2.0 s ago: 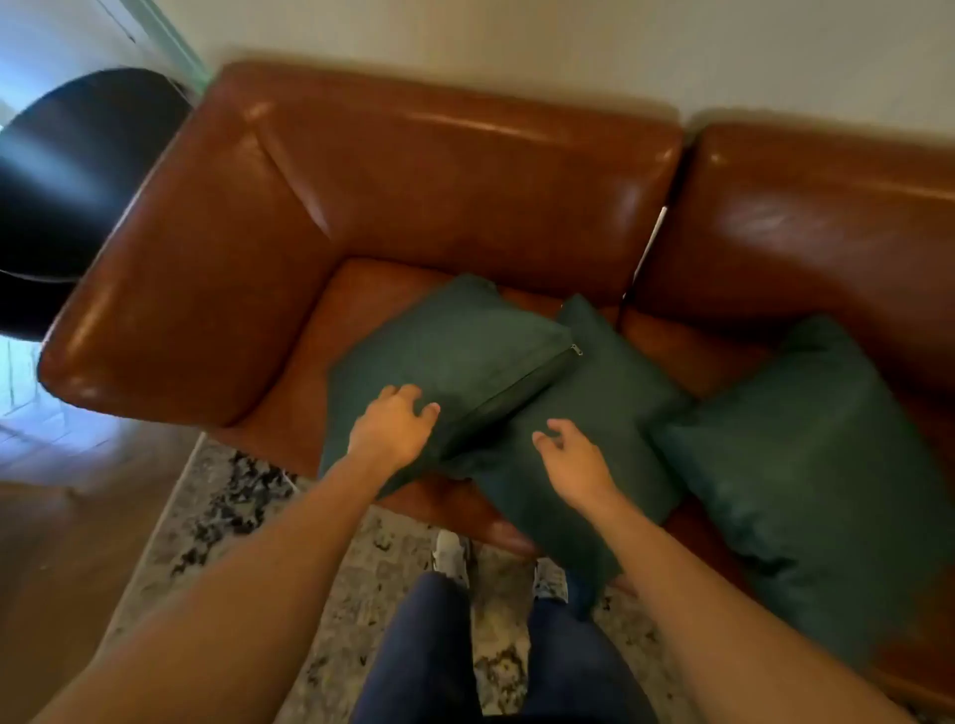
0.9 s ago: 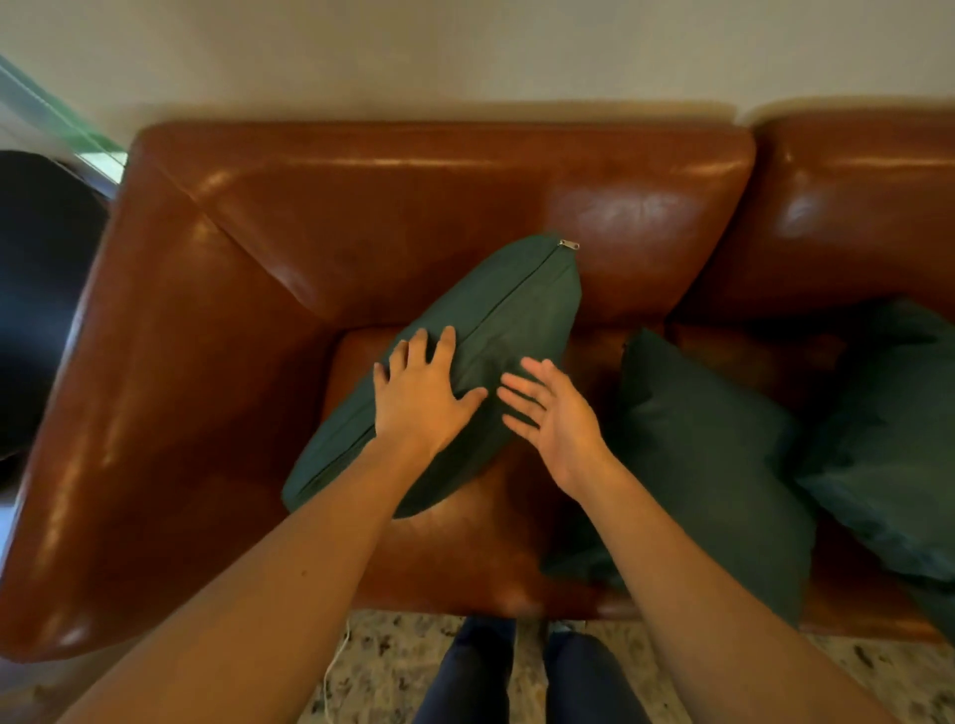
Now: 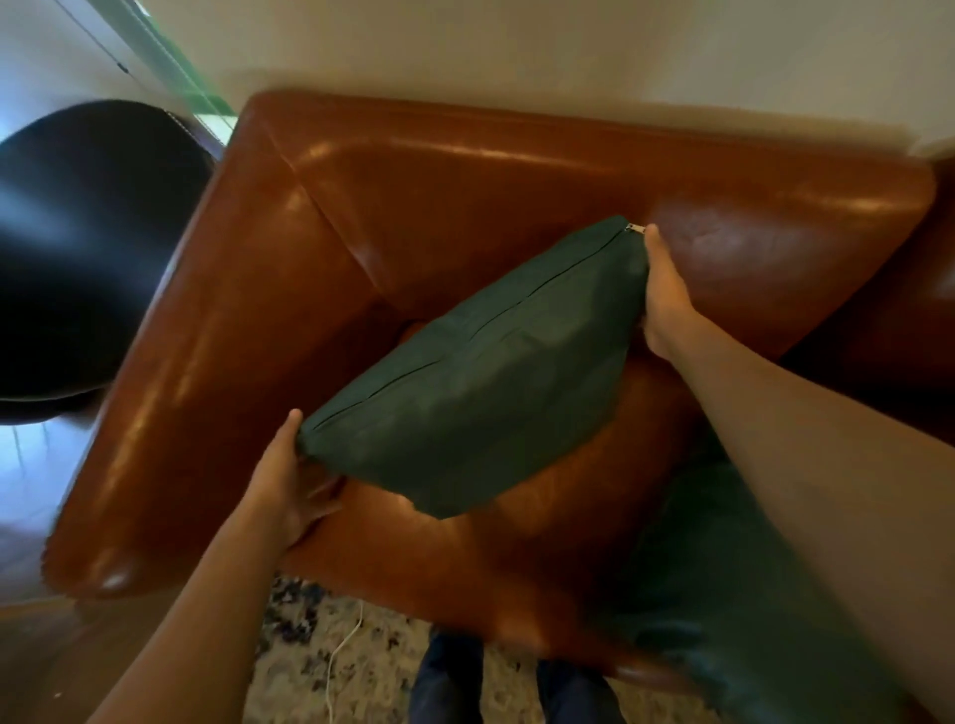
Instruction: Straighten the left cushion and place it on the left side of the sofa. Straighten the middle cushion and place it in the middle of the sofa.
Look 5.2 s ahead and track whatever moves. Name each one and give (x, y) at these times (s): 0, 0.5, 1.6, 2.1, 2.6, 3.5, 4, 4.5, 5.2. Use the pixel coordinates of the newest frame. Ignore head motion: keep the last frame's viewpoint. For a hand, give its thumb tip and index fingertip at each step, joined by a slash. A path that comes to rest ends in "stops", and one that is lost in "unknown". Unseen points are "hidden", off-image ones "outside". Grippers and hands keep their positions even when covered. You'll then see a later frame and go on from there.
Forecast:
dark green cushion: (485, 376) (489, 353) (515, 338) (476, 336) stops
dark green cushion: (731, 597) (731, 597) (731, 597) (731, 597) (731, 597) (731, 597) (731, 597) (731, 597) (765, 580)
left hand: (306, 411)/(328, 428) (288, 306)/(355, 315) (351, 233)/(358, 251) (462, 411)/(444, 413) (747, 603)/(733, 586) outside outside outside (733, 463)/(688, 456)
right hand: (643, 229)/(617, 253) (668, 261)/(636, 275) (681, 299)/(680, 319) (695, 495)/(688, 486) (909, 718)/(884, 696) outside outside outside (905, 623)/(856, 617)

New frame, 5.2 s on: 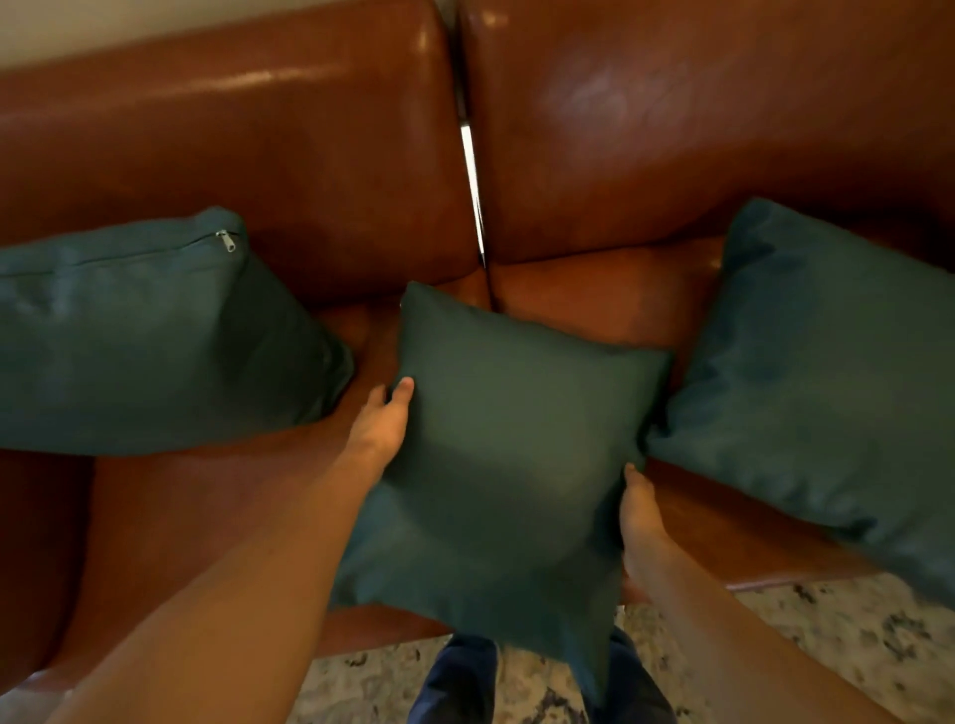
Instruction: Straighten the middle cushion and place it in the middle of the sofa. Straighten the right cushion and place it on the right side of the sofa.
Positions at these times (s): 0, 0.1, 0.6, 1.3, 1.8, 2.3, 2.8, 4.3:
dark green cushion: (504, 478) (506, 474) (495, 325) (482, 231) (479, 216) (475, 232) (466, 230) (466, 230)
dark green cushion: (836, 388) (836, 388) (836, 388) (836, 388) (836, 388) (836, 388) (836, 388) (853, 404)
left hand: (407, 376)/(392, 385) (405, 376)/(395, 387) (343, 287)/(362, 291) (345, 267)/(342, 240) (358, 289)/(357, 244) (361, 284)/(339, 271) (520, 390)/(501, 382) (769, 295)/(706, 304)
right hand: (629, 463)/(620, 473) (624, 458)/(608, 469) (647, 313)/(605, 319) (642, 219)/(603, 219) (637, 232)/(615, 214) (627, 229)/(623, 214) (686, 362)/(684, 349) outside

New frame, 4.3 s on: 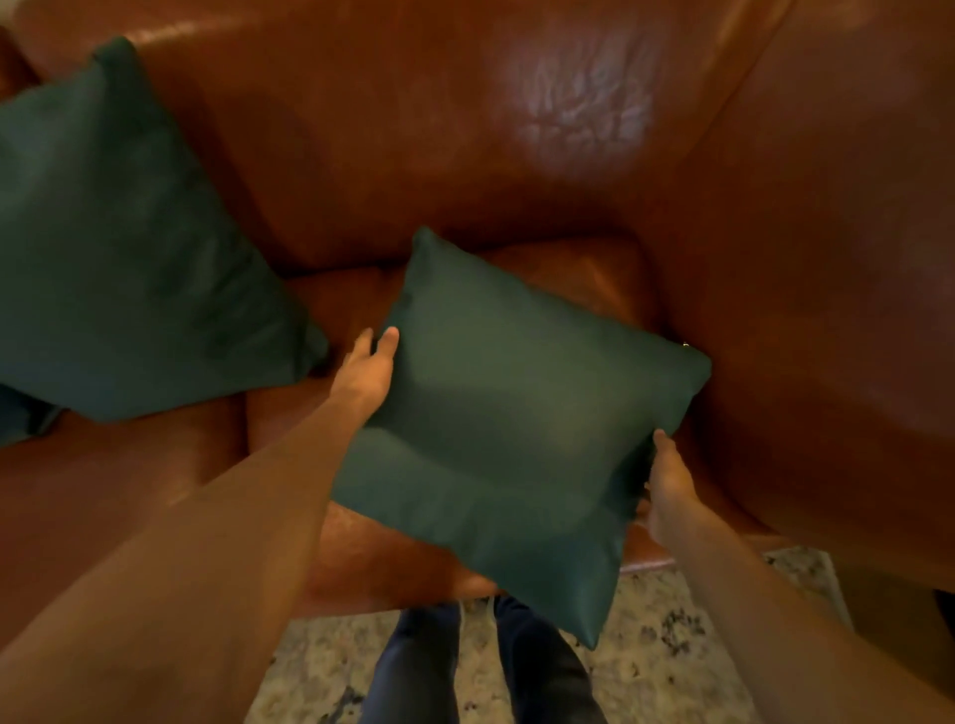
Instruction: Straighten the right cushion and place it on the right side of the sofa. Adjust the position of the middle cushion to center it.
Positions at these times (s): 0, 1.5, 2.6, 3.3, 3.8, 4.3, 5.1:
dark green cushion: (119, 261) (119, 261) (119, 261) (119, 261) (119, 261) (119, 261) (97, 256)
dark green cushion: (519, 425) (474, 219) (532, 211) (535, 205) (566, 196) stops
left hand: (391, 325)/(369, 330) (259, 208)/(297, 235) (339, 175)/(383, 189) (335, 232)/(377, 254) (268, 398)/(285, 412) outside outside
right hand: (651, 425)/(639, 445) (630, 242)/(595, 261) (669, 228)/(622, 257) (621, 263)/(593, 285) (382, 400)/(382, 396) (223, 398)/(214, 395) (142, 210)/(151, 221)

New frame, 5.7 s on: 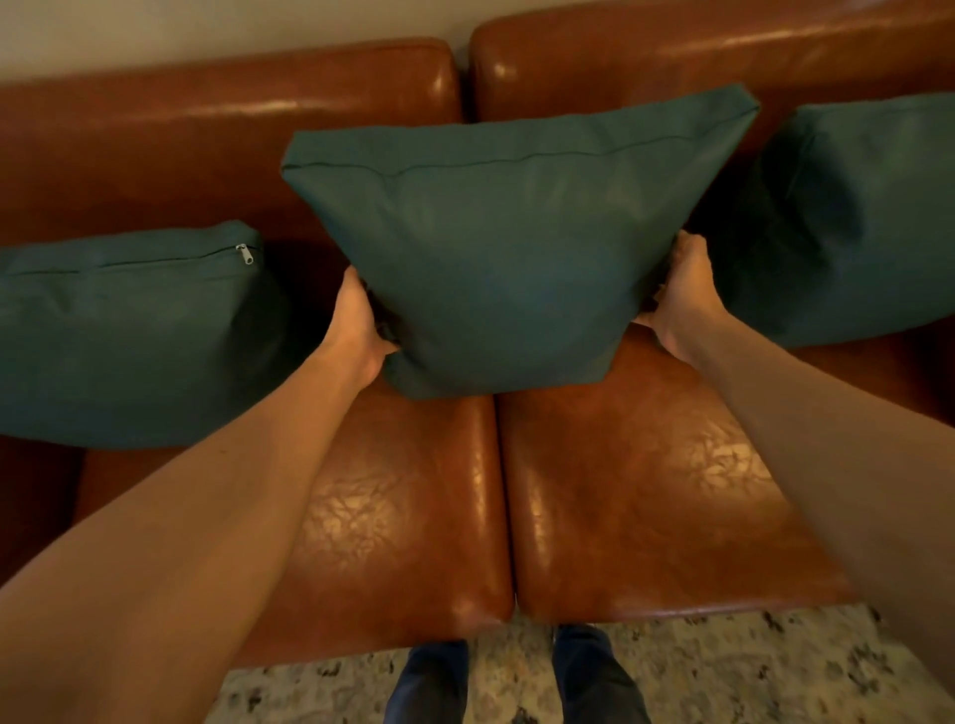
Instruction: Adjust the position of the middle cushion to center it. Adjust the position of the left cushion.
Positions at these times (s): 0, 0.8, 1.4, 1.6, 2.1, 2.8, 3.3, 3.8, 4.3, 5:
dark green cushion: (134, 337) (134, 337) (134, 337) (134, 337) (134, 337) (176, 333) (136, 326) (127, 327) (104, 323) (103, 333)
left hand: (373, 253)/(402, 257) (367, 307)/(378, 307) (394, 454)/(405, 444) (370, 479)/(385, 469) (278, 485)/(295, 479) outside outside outside outside outside
right hand: (674, 237)/(636, 232) (658, 264)/(663, 258) (562, 457)/(560, 443) (515, 483)/(511, 472) (404, 482)/(408, 463) (171, 302)/(255, 306) (27, 289)/(151, 289) (70, 287)/(186, 294) outside/(130, 251) (113, 290)/(207, 285)

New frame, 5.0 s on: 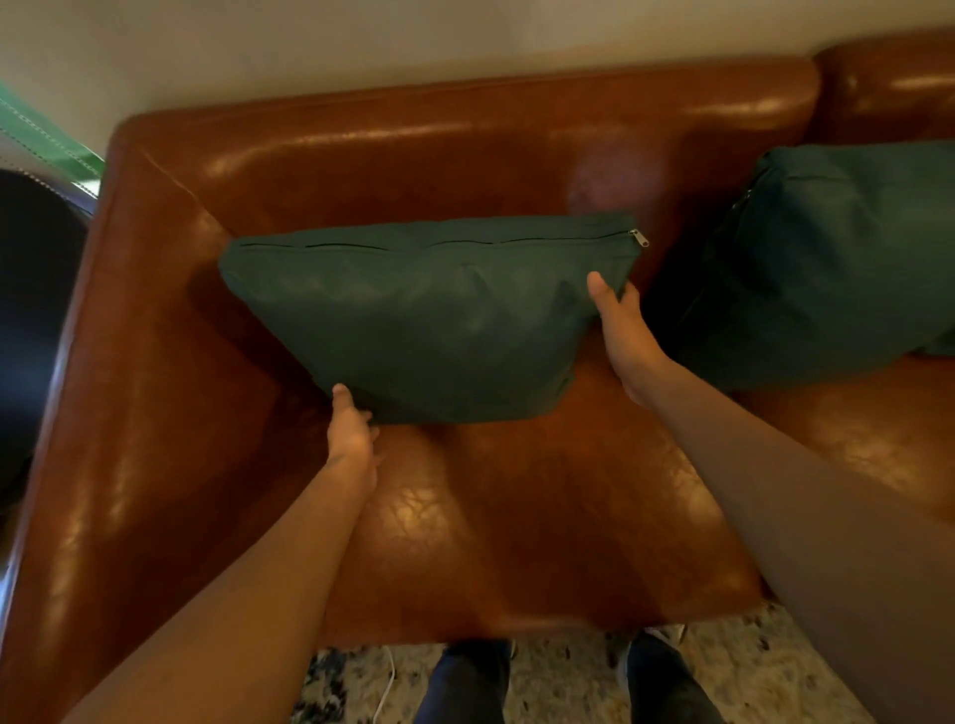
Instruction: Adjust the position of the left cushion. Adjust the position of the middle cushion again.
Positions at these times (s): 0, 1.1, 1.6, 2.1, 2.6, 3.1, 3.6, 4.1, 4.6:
dark green cushion: (828, 261) (828, 261) (817, 257) (828, 251) (825, 251) (817, 256) (806, 260) (809, 258) (793, 264)
left hand: (344, 384)/(355, 398) (757, 345)/(734, 350) (885, 191)/(779, 206) (893, 171)/(817, 194) (888, 182)/(820, 197) (895, 182)/(821, 197) (866, 201)/(786, 211) (864, 196)/(799, 205) (808, 244)/(742, 247)
right hand: (594, 274)/(618, 273) outside outside outside outside outside outside outside outside

